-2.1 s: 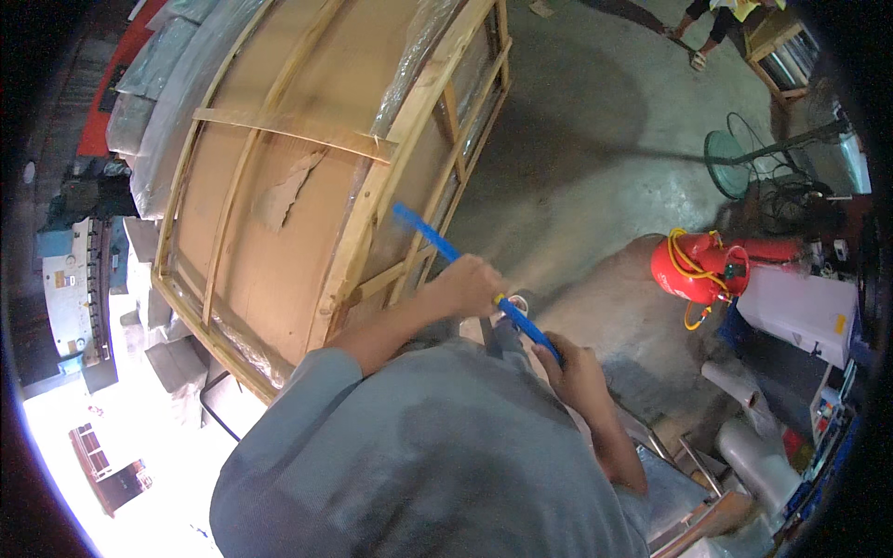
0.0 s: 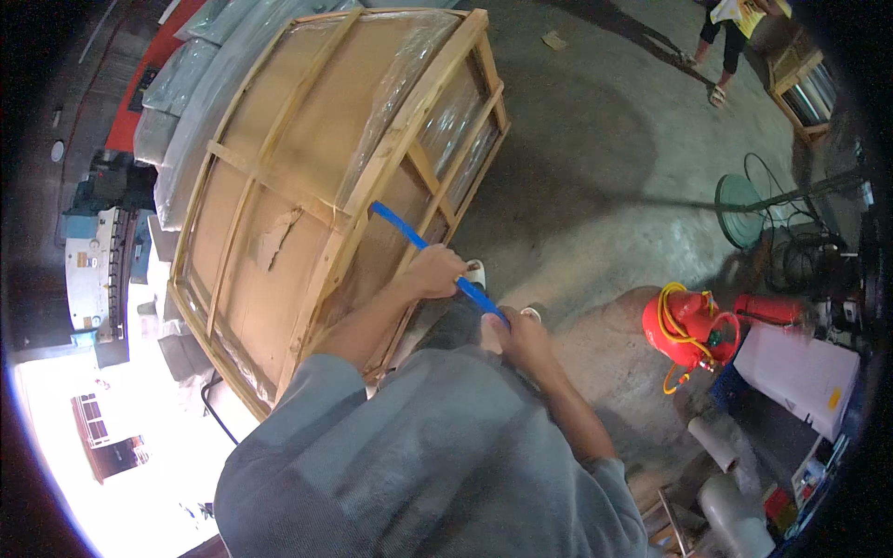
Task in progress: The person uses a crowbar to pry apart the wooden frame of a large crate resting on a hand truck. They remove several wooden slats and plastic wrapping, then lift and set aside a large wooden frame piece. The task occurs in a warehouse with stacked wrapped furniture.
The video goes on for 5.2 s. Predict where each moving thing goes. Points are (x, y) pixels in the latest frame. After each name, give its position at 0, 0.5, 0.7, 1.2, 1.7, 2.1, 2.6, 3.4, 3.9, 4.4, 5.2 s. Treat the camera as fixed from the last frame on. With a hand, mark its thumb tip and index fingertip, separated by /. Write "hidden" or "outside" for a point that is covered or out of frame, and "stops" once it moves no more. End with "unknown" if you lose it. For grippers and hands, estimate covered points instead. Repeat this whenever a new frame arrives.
blue crowbar: (449, 272) (438, 258) (427, 247) (433, 252) (475, 260) (503, 163) (503, 132) (483, 157) (555, 111) (528, 92) (500, 124)
left hand: (454, 286)/(457, 279) (439, 270)/(442, 263) (439, 263)/(432, 255) (443, 264)/(438, 261) (484, 272)/(481, 267) (517, 182)/(516, 177) (508, 149)/(511, 144) (499, 171)/(496, 170) (569, 130)/(563, 129) (537, 113)/(522, 111) (513, 138)/(505, 133)
right hand: (496, 320)/(503, 320) (477, 299)/(485, 300) (467, 296)/(479, 303) (474, 285)/(484, 284) (527, 302)/(536, 302) (548, 213)/(557, 229) (553, 160)/(558, 175) (530, 188)/(533, 203) (615, 132)/(618, 149) (577, 111)/(584, 127) (545, 154)/(542, 168)

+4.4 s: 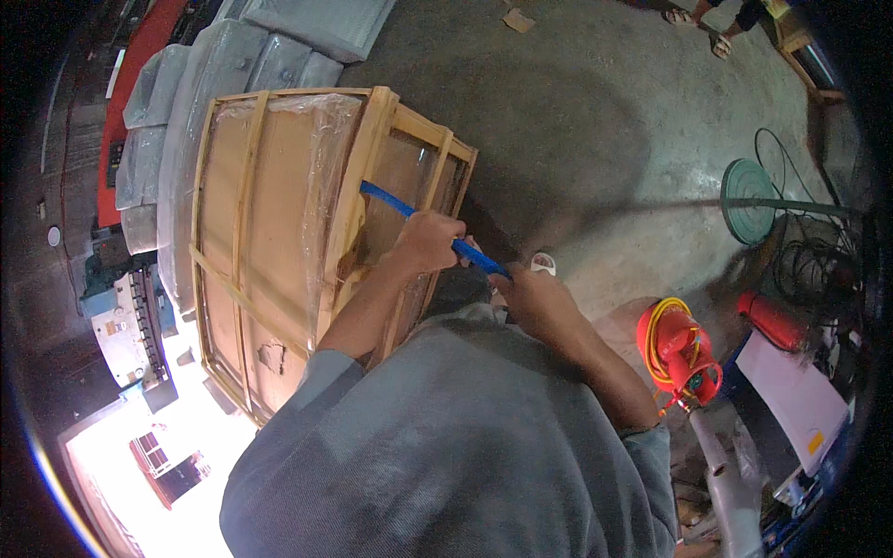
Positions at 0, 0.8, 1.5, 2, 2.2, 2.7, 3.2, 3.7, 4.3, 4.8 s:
blue crowbar: (446, 237) (441, 228) (459, 240) (465, 207) (459, 215) (450, 216) (431, 196) (442, 207) (463, 203) (438, 212)
left hand: (465, 248)/(449, 247) (455, 246)/(448, 238) (479, 261)/(480, 256) (489, 228)/(483, 224) (479, 238)/(478, 230) (466, 237)/(465, 231) (453, 211)/(437, 209) (462, 215)/(451, 212) (463, 230)/(453, 222) (444, 227)/(444, 225)
right hand: (497, 282)/(511, 284) (493, 257)/(496, 260) (527, 280)/(540, 272) (533, 258)/(543, 249) (521, 268)/(529, 259) (505, 279)/(512, 256) (486, 246)/(495, 229) (495, 224)/(495, 225) (544, 247)/(538, 213) (508, 265)/(506, 241)

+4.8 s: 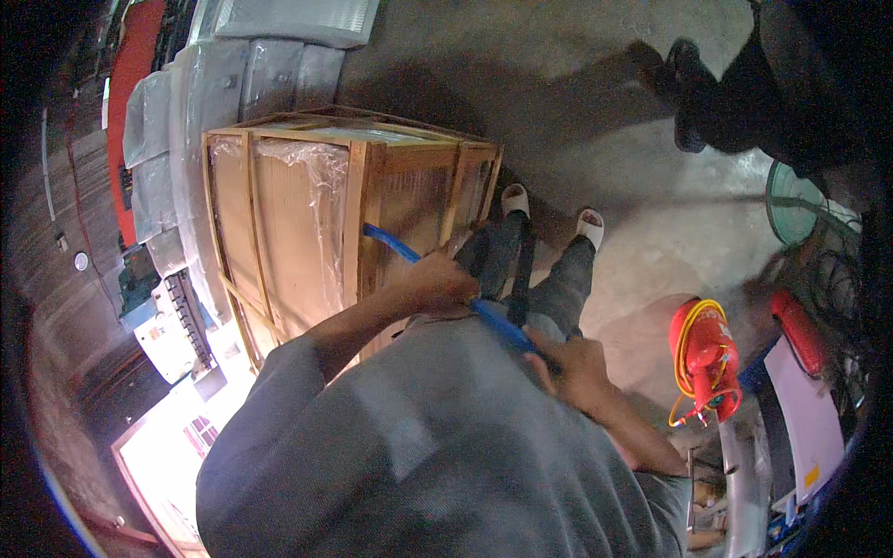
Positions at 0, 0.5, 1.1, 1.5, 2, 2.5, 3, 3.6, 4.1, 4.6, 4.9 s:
blue crowbar: (458, 290) (454, 245) (485, 257) (465, 302) (428, 292) (312, 259) (244, 228) (478, 262) (480, 246) (467, 237) (497, 267)
left hand: (466, 299)/(466, 292) (477, 247)/(469, 246) (498, 269)/(488, 265) (478, 309)/(468, 298) (461, 281)/(451, 273) (312, 224)/(326, 223) (278, 204)/(293, 213) (483, 270)/(489, 254) (486, 254)/(481, 248) (474, 242)/(469, 242) (492, 272)/(505, 252)
right hand: (528, 359)/(529, 331) (518, 265)/(526, 262) (549, 285)/(557, 275) (528, 376)/(541, 356) (491, 404)/(482, 350) (181, 299)/(179, 283) (161, 251)/(165, 236) (547, 319)/(557, 300) (539, 279)/(547, 262) (516, 252)/(521, 237) (575, 329)/(579, 300)

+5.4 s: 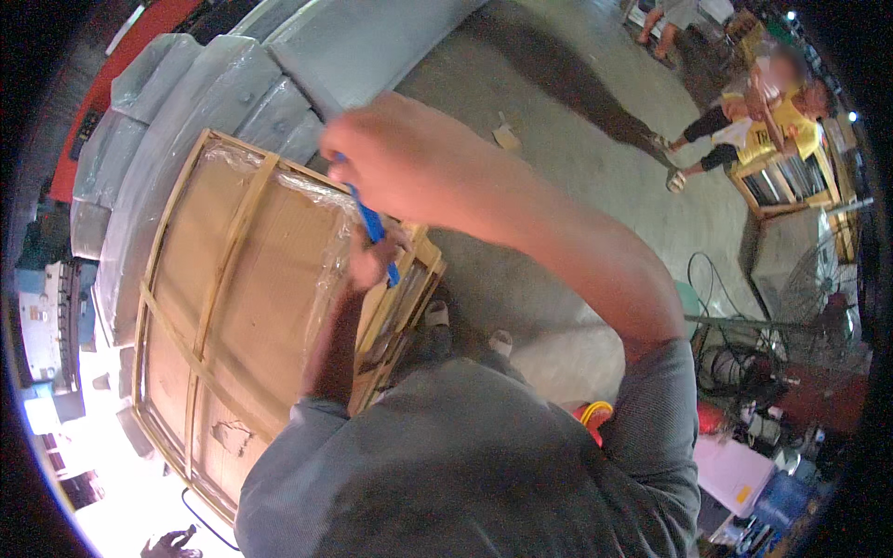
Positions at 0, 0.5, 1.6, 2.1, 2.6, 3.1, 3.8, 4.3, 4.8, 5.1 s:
blue crowbar: (368, 215) (497, 283) (525, 313) (531, 232) (525, 171) (494, 148) (295, 189) (241, 501) outside outside
left hand: (396, 235)/(399, 241) (476, 294)/(472, 284) (515, 319)/(513, 292) (392, 313)/(353, 295) (314, 335)/(298, 320) (363, 325)/(331, 295) (476, 431)/(469, 431) (465, 519)/(470, 515) outside outside
right hand: (336, 168)/(346, 160) (549, 289)/(563, 279) (580, 340)/(594, 341) (585, 257)/(595, 265) (570, 185)/(589, 178) (539, 146)/(543, 129) (379, 174)/(406, 179) (264, 486)/(278, 486) outside outside

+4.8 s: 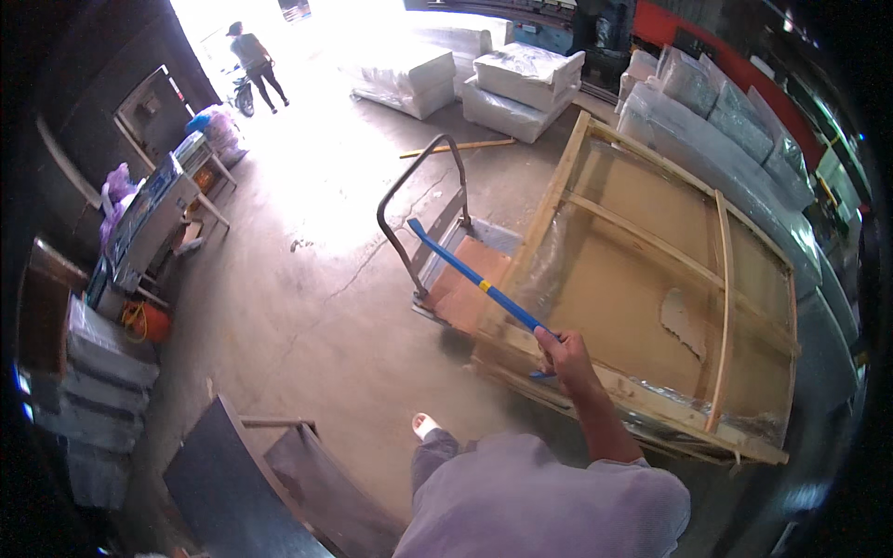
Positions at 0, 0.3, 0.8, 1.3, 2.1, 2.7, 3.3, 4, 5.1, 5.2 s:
blue crowbar: (484, 285) (455, 253) (450, 248) (307, 304) (288, 220) (505, 97) (591, 106) (609, 122) (580, 103) (577, 110)
large wood-framed crate: (649, 286) (649, 286) (649, 286) (591, 242) (539, 167) (645, 309) stops
platform hand truck: (453, 265) (453, 265) (453, 265) (463, 261) (454, 241) (478, 218) stops
left hand: (392, 512)/(403, 519) (296, 307)/(299, 315) (389, 178)/(416, 161) (427, 181)/(438, 181) (409, 194)/(425, 196) (474, 120)/(477, 123) (562, 99)/(565, 104) (629, 100)/(631, 104) (588, 95)/(587, 99) (583, 97)/(580, 100)
right hand: (535, 334)/(543, 357) (488, 307)/(490, 329) (428, 290)/(415, 306) (267, 301)/(260, 306) (261, 211)/(260, 206) (462, 97)/(453, 100) (561, 101)/(551, 100) (582, 105)/(575, 105) (575, 86)/(570, 88) (573, 93)/(569, 94)

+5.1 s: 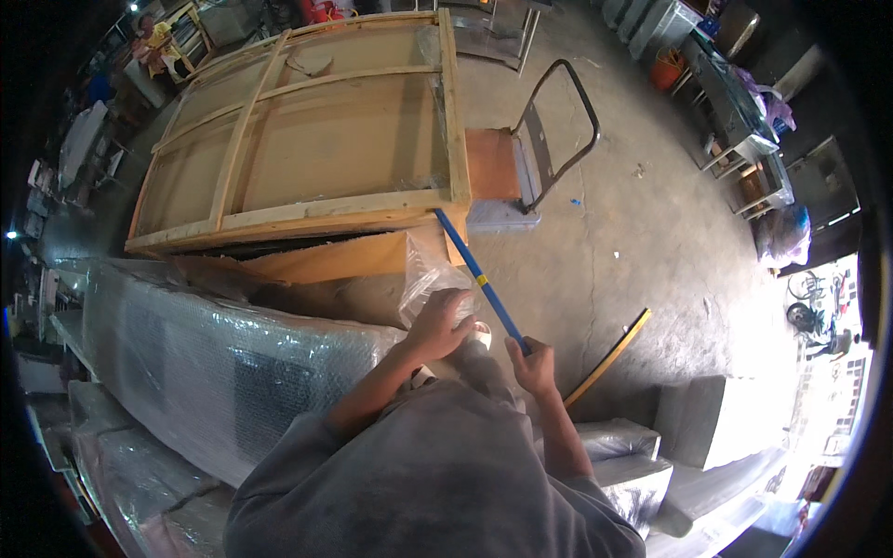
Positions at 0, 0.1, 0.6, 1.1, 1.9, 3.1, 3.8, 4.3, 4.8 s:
blue crowbar: (481, 280) (481, 283) (488, 290) (434, 296) (426, 299) (422, 295) (400, 296) (476, 286) (515, 287)
left hand: (472, 320)/(470, 292) (482, 321)/(483, 289) (496, 293)/(489, 288) (442, 291)/(431, 290) (425, 301)/(422, 295) (428, 296)/(423, 289) (406, 296)/(403, 293) (476, 295)/(475, 289) (524, 287)/(515, 295)
right hand: (510, 339)/(517, 355) (506, 341)/(513, 355) (523, 356)/(527, 366) (487, 351)/(496, 363) (460, 353)/(466, 358) (453, 357)/(466, 360) (425, 340)/(428, 342) (546, 303)/(549, 301) (602, 149)/(596, 145)

